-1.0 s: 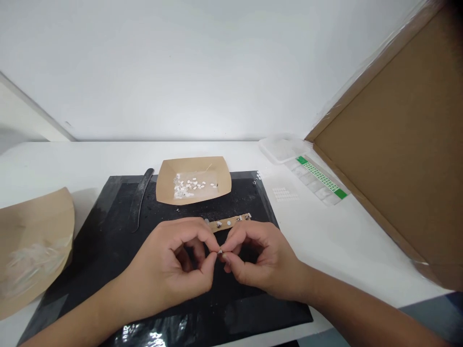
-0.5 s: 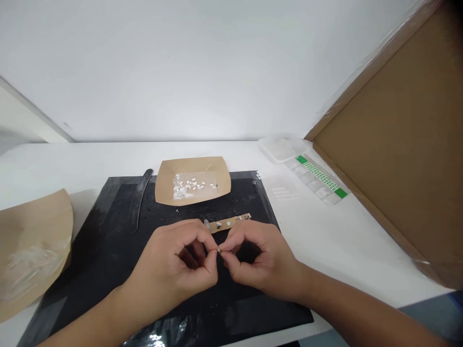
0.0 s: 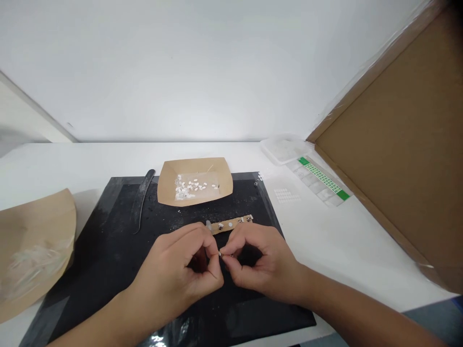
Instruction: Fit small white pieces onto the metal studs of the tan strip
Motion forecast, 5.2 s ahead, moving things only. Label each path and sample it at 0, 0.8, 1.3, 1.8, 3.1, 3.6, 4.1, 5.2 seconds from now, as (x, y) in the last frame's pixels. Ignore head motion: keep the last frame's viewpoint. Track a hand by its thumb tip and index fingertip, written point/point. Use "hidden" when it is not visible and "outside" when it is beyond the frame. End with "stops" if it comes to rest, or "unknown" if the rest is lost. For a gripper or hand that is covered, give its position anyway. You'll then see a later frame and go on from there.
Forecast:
small white piece with metal stud: (220, 254) (218, 249) (223, 247) (226, 247) (224, 237) (229, 232) (234, 217) (228, 225)
tiny white piece: hidden hidden hidden hidden (220, 239) (220, 237) (181, 184) hidden
left hand: (209, 253)/(214, 263) (223, 258)/(213, 256) (223, 252)/(220, 247) (221, 247)/(227, 248) (213, 241)/(220, 243) (215, 238)/(220, 241) (176, 190)/(182, 188) (218, 239)/(215, 214)
right hand: (227, 260)/(226, 258) (225, 253)/(220, 253) (228, 247)/(223, 250) (230, 243)/(227, 249) (228, 237)/(225, 230) (230, 234)/(222, 235) (239, 217)/(235, 219) (234, 221)/(230, 223)

